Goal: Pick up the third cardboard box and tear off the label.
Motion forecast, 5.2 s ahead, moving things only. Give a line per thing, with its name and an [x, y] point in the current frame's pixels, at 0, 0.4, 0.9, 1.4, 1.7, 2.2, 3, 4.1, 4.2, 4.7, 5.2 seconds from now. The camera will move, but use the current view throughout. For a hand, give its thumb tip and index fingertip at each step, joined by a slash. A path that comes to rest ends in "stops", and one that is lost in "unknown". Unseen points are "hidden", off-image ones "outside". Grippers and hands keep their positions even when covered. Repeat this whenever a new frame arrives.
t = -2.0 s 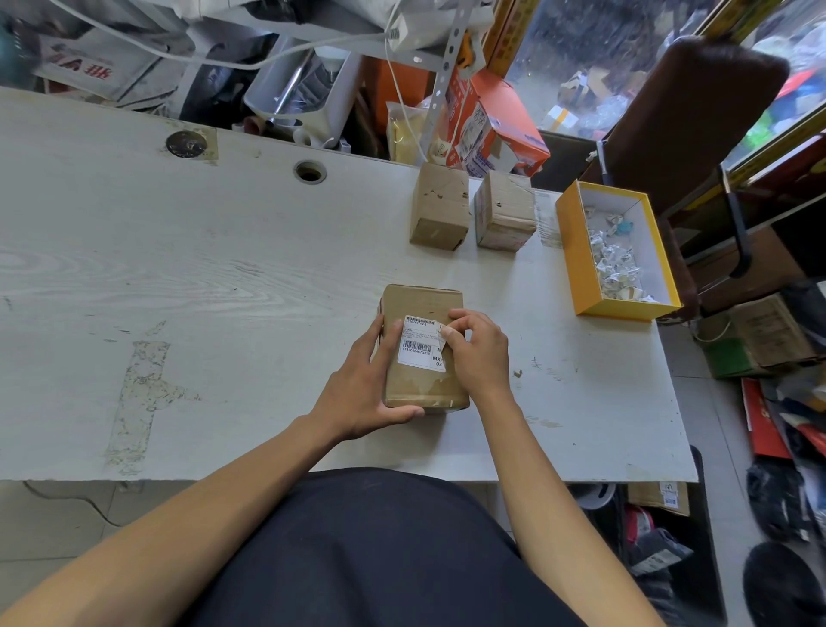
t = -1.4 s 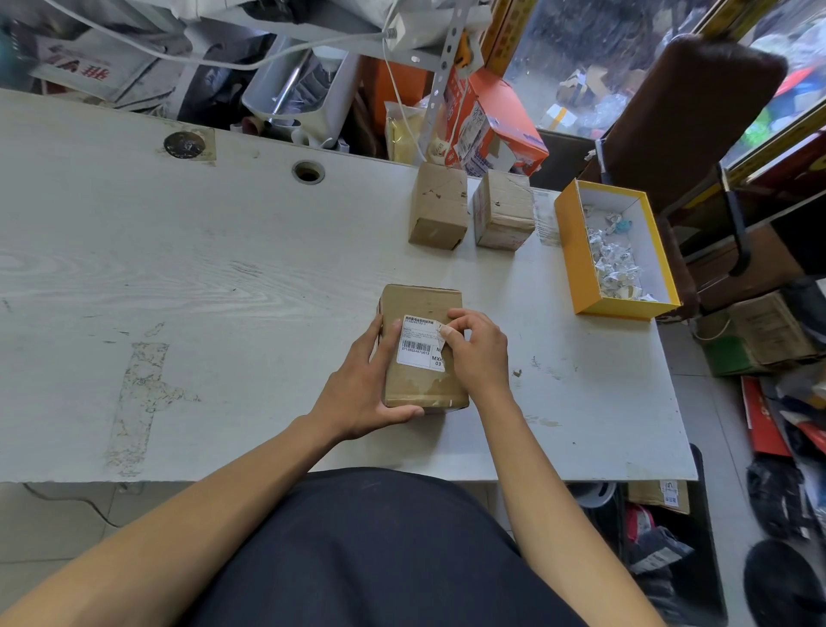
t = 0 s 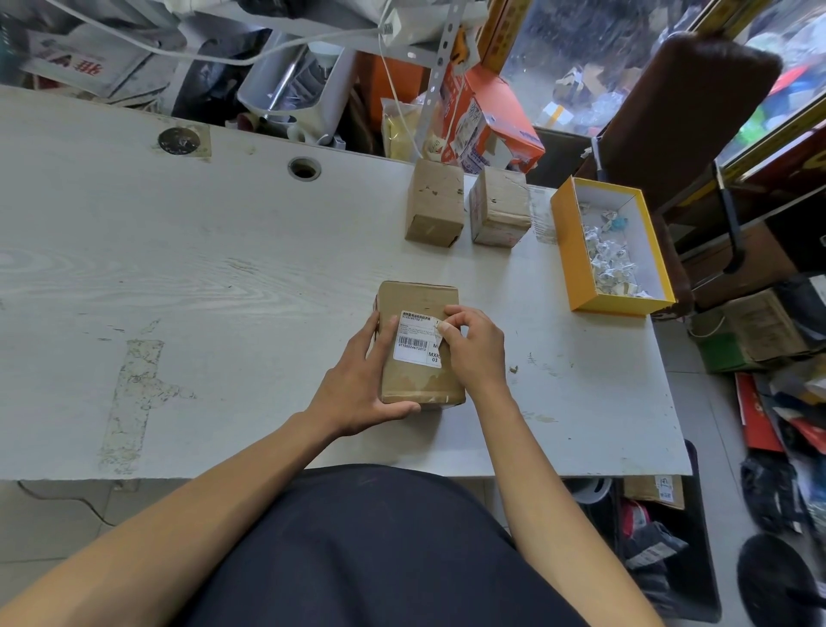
white barcode label: [418, 339] [419, 339] [418, 339] [428, 333] [430, 332] [428, 325] [337, 326] [331, 329] [334, 332] [400, 326] [408, 322]
left hand: [418, 406]/[394, 310] [418, 405]/[394, 310] [418, 406]/[394, 310] [417, 407]/[393, 312] [418, 407]/[394, 312] [408, 405]/[393, 310] [328, 313]/[326, 316] [319, 324]/[325, 323] [327, 331]/[331, 330] [392, 324]/[399, 319] [409, 329]/[412, 322]
right hand: [443, 325]/[441, 336] [443, 325]/[442, 336] [443, 324]/[444, 336] [450, 316]/[447, 324] [450, 315]/[447, 324] [453, 313]/[447, 333] [364, 328]/[367, 332] [342, 334]/[347, 323] [346, 339]/[345, 338] [405, 334]/[406, 344] [410, 330]/[427, 325]

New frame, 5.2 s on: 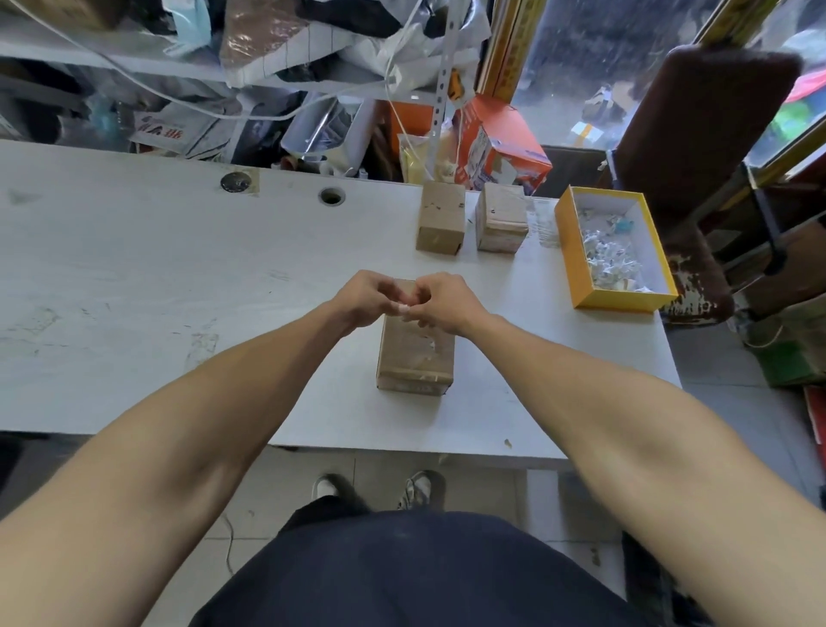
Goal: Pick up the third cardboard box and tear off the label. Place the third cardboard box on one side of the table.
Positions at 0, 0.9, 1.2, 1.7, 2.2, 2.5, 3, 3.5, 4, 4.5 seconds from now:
large brown cardboard box: [416, 344] [419, 335] [420, 337] [420, 343] [420, 337] [418, 329] [380, 260] [369, 209] [367, 203] [362, 208]
white barcode label: [401, 308] hidden hidden hidden hidden hidden hidden hidden hidden [545, 280]
left hand: [403, 313]/[405, 307] [409, 368]/[401, 283] [413, 328]/[398, 281] [421, 326]/[400, 284] [414, 348]/[389, 298] [411, 383]/[398, 309] [358, 298]/[350, 252] [330, 219]/[329, 198] [360, 219]/[374, 212] [543, 274]/[538, 257]
right hand: [404, 315]/[417, 310] [409, 363]/[435, 294] [416, 328]/[433, 295] [417, 333]/[441, 296] [426, 384]/[445, 296] [419, 377]/[442, 292] [374, 296]/[395, 224] [364, 223]/[375, 184] [393, 219]/[393, 215] [545, 287]/[552, 286]

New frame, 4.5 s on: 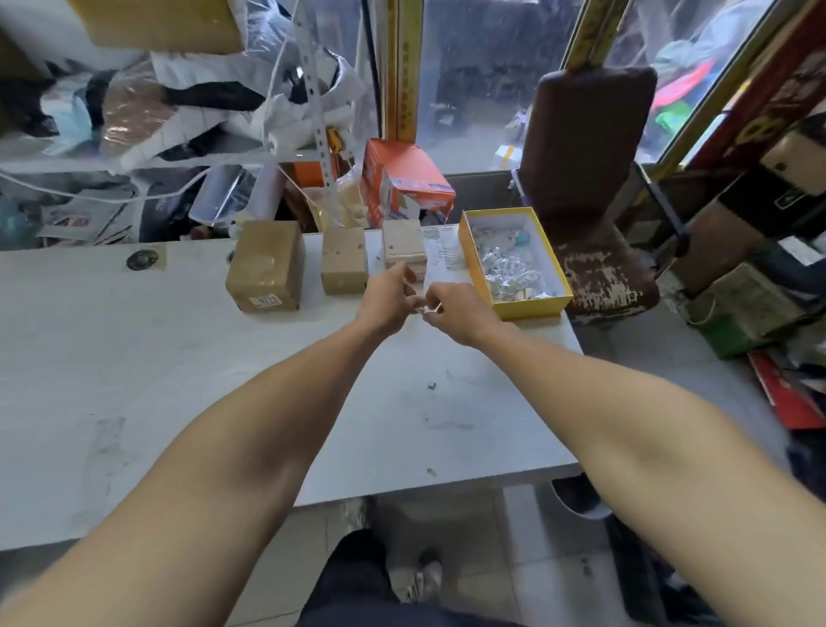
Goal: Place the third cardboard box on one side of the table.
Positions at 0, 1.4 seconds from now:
left hand: [421, 301]/[413, 286] [514, 225]/[516, 221]
right hand: [424, 313]/[431, 310] [538, 221]/[533, 229]

